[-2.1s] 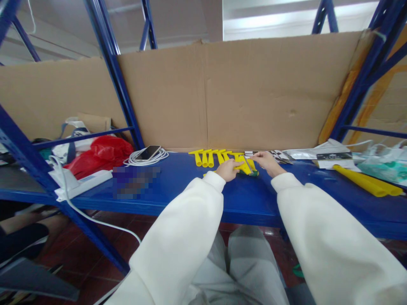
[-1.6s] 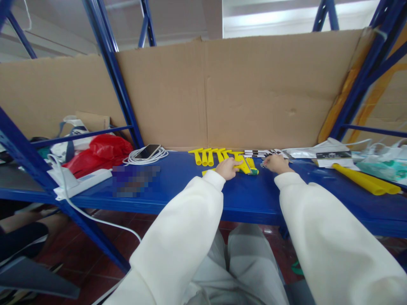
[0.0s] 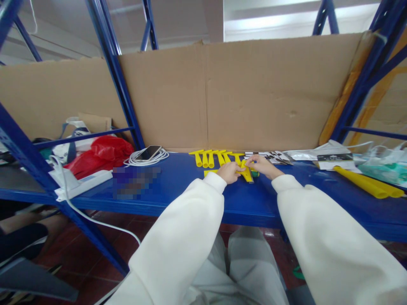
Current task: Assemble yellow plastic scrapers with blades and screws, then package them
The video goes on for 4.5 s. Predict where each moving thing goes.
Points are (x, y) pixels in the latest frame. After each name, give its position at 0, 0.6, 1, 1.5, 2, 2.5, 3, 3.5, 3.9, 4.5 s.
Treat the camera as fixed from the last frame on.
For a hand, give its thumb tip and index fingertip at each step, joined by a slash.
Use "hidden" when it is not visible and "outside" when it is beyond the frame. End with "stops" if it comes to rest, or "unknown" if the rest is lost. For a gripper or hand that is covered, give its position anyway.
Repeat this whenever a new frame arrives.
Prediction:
yellow plastic scraper: (245, 172) (245, 172) (246, 171) (242, 162) (241, 162) stops
left hand: (239, 174)/(244, 169) (239, 174)/(245, 171) (239, 174)/(245, 170) (236, 166)/(241, 161) (235, 166)/(239, 154) (233, 166)/(237, 157) stops
right hand: (247, 164)/(246, 166) (245, 164)/(246, 167) (245, 163)/(245, 162) (242, 160)/(243, 157) (236, 162)/(242, 163) (245, 156)/(244, 160) (270, 166)/(267, 168) (267, 166)/(264, 167) stops

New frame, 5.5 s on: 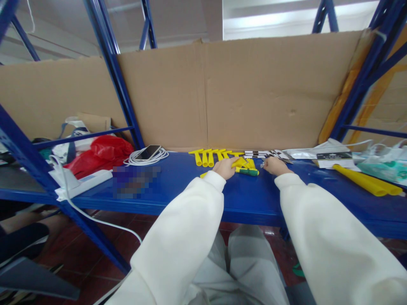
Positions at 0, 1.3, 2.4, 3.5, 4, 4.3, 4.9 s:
yellow plastic scraper: (238, 163) (239, 162) (233, 154) (222, 156) stops
green and yellow screwdriver: (247, 172) (247, 172) (247, 172) (246, 171) (248, 157) (253, 152) (254, 148)
left hand: (233, 166)/(239, 157) (234, 167)/(239, 158) (237, 161)/(235, 159) (229, 159)/(226, 157) stops
right hand: (266, 166)/(264, 168) (269, 166)/(264, 167) (240, 156)/(242, 158) (246, 172)/(253, 170) (244, 154)/(249, 156) (253, 142)/(256, 148) (259, 139)/(261, 145)

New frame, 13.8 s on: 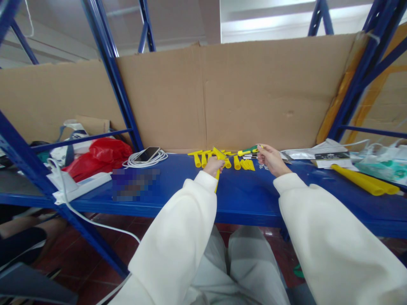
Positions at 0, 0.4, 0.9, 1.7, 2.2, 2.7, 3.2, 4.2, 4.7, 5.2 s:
green and yellow screwdriver: (247, 150) (247, 150) (248, 151) (247, 151) (247, 150) (248, 150) (248, 151) (248, 150) (256, 145) (248, 157)
right hand: (254, 144)/(256, 147) (255, 143)/(258, 148) (256, 143)/(257, 147) (257, 143)/(258, 147) (255, 144)/(257, 146) (257, 145)/(259, 149) (255, 143)/(257, 148) (252, 148)/(254, 149) (261, 140)/(265, 144) (247, 153)/(251, 154)

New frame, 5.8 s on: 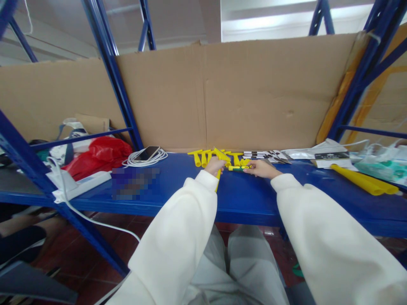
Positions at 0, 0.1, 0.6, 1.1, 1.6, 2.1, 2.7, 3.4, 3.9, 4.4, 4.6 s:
yellow plastic scraper: (221, 158) (221, 158) (223, 162) (231, 161) (234, 162) (233, 163) (234, 163) (234, 163) (239, 163) stops
left hand: (227, 164)/(227, 161) (228, 164)/(228, 161) (227, 161)/(228, 151) (226, 169)/(234, 159) (227, 169)/(236, 161) (227, 169)/(235, 160) (227, 169)/(235, 160) (227, 169)/(236, 161) (231, 169)/(240, 161) stops
right hand: (241, 171)/(247, 170) (241, 171)/(247, 170) (245, 167)/(250, 167) (267, 164)/(262, 163) (265, 166)/(261, 166) (268, 167)/(264, 168) (261, 170)/(260, 173) (259, 169)/(259, 171) (243, 164)/(243, 165) stops

